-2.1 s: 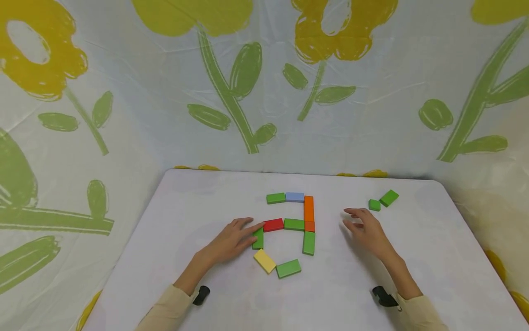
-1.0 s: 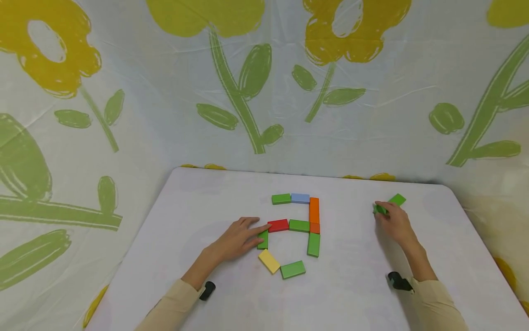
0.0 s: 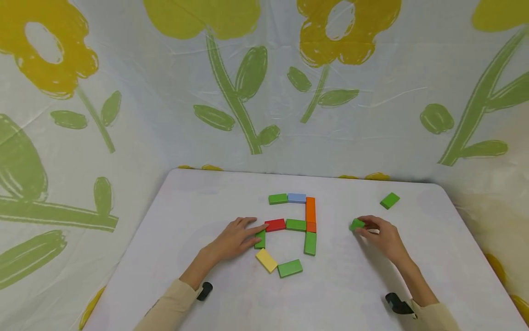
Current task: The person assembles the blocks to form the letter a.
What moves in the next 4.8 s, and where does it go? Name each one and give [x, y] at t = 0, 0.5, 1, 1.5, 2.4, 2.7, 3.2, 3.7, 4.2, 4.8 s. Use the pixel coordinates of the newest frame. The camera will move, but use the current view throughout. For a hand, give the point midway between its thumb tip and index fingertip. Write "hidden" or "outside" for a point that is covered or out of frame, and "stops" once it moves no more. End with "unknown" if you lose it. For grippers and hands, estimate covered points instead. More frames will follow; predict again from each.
small green square block: [357, 224] [342, 237] [328, 252] [319, 266] [309, 264] [307, 262] stops
right hand: [360, 226] [346, 238] [332, 253] [322, 264] [316, 264] [316, 264] [316, 262] [328, 240] [356, 217] [388, 202]

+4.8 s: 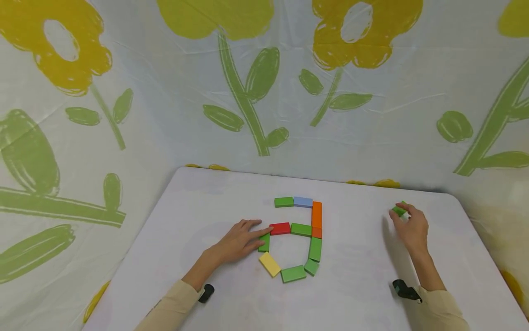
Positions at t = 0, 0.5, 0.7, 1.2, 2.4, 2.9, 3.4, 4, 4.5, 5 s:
green rectangular block: [400, 210] [400, 209] [400, 209] [398, 209] [388, 216] [370, 231] [351, 247] [335, 273] [330, 281] [328, 280]
right hand: [399, 210] [411, 208] [412, 211] [411, 207] [394, 215] [377, 229] [356, 245] [339, 269] [333, 276] [333, 277]

